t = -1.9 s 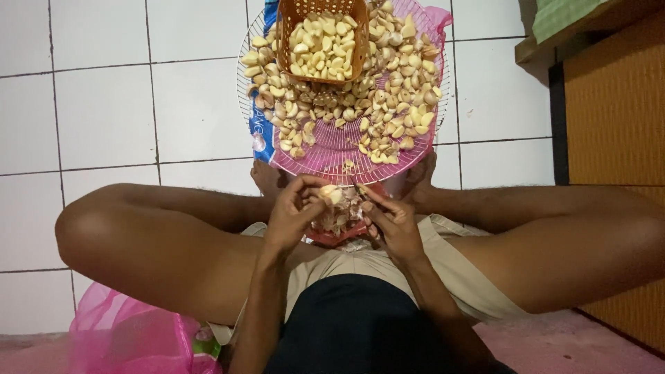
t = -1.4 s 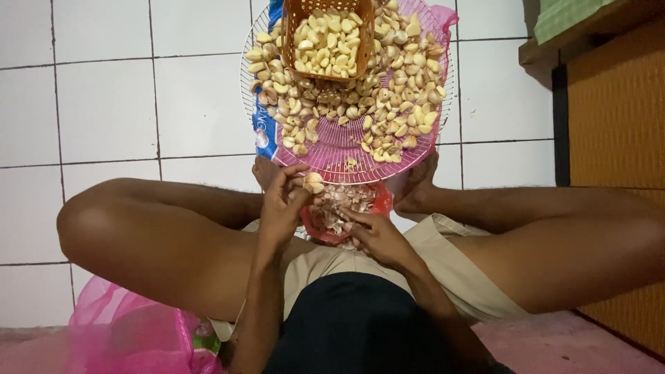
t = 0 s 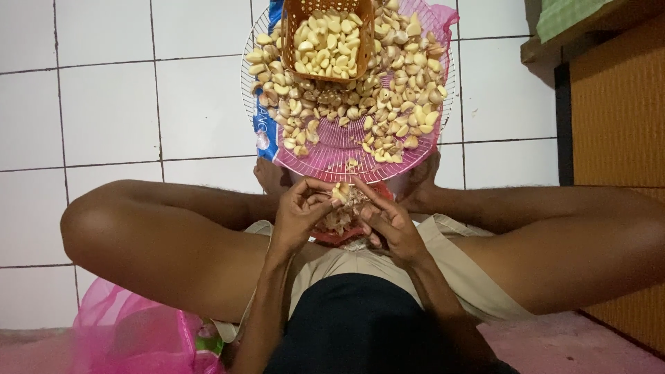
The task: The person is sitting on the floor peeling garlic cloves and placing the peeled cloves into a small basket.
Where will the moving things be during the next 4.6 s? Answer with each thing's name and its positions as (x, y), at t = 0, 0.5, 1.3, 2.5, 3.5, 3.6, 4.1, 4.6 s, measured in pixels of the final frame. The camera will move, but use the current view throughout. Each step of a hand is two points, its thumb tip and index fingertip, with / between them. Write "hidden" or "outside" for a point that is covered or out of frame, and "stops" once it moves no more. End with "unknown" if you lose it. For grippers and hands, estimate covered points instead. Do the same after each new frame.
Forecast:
left hand: (336, 201)/(332, 186) (342, 207)/(337, 189) (343, 201)/(337, 183) (339, 192)/(334, 169) (346, 206)/(351, 181) (345, 206)/(347, 186) (344, 207)/(340, 184) (337, 195)/(338, 184)
right hand: (364, 211)/(356, 179) (366, 212)/(353, 184) (366, 210)/(356, 182) (377, 203)/(368, 172) (371, 208)/(355, 189) (368, 207)/(353, 189) (364, 212)/(352, 184) (369, 208)/(357, 185)

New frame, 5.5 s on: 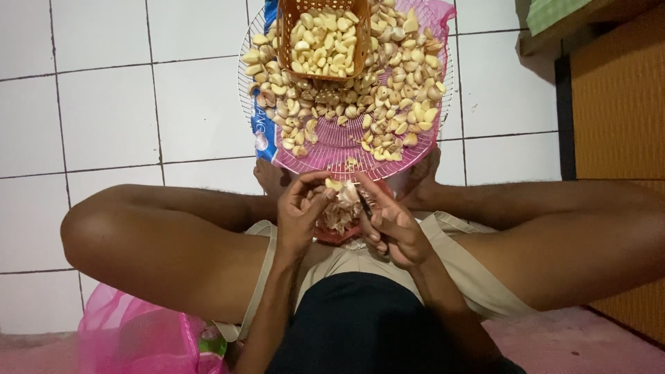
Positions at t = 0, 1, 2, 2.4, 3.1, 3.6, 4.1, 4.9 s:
small black knife: (367, 210) (357, 205) (345, 208) (346, 208) (372, 187) (370, 183) hidden hidden
garlic clove: (334, 185) (337, 189) (303, 163) hidden hidden hidden hidden hidden
left hand: (333, 191)/(328, 176) (344, 198)/(339, 177) (303, 172)/(293, 152) (309, 90)/(273, 54) (359, 213)/(359, 208) (371, 217)/(355, 209) (356, 206)/(357, 201) (444, 103)/(434, 87)
right hand: (372, 216)/(360, 174) (362, 208)/(350, 183) (353, 218)/(340, 201) (352, 219)/(342, 197) (374, 196)/(372, 176) (370, 195)/(368, 175) (382, 190)/(382, 169) (423, 176)/(421, 158)

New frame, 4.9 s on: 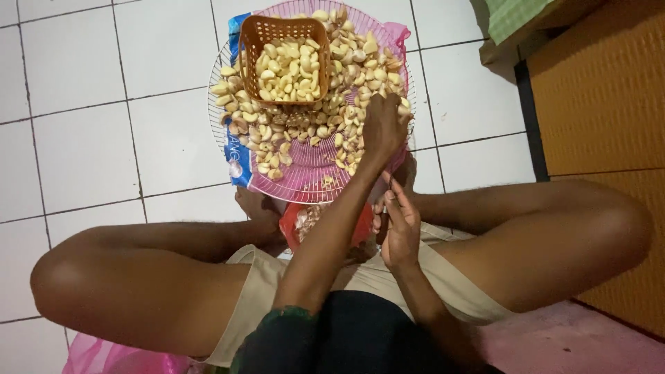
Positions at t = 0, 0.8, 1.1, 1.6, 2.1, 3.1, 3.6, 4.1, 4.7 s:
small black knife: hidden (349, 215) (332, 216) (326, 222) (337, 225) (339, 218) (332, 222) (337, 221) (320, 228)
garlic clove: hidden (330, 197) (316, 202) (313, 211) (315, 212) (311, 216) (313, 218) (306, 212) (305, 177)
left hand: (409, 115)/(398, 101) (335, 209)/(330, 189) (323, 209)/(320, 194) (318, 216)/(314, 202) (318, 218)/(313, 201) (311, 227)/(308, 205) (304, 225)/(306, 209) (306, 220)/(310, 206) (304, 176)/(305, 167)
right hand: (390, 192)/(388, 173) (353, 215)/(346, 190) (333, 228)/(328, 197) (324, 227)/(314, 201) (341, 227)/(330, 206) (342, 226)/(336, 191) (341, 230)/(328, 206) (343, 229)/(330, 207) (330, 240)/(321, 221)

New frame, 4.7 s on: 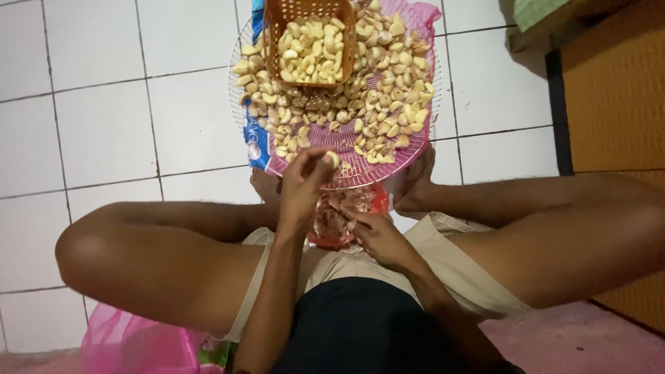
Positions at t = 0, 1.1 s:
left hand: (332, 158)/(332, 149) (421, 116)/(427, 103)
right hand: (352, 224)/(342, 206) (363, 222)/(367, 233)

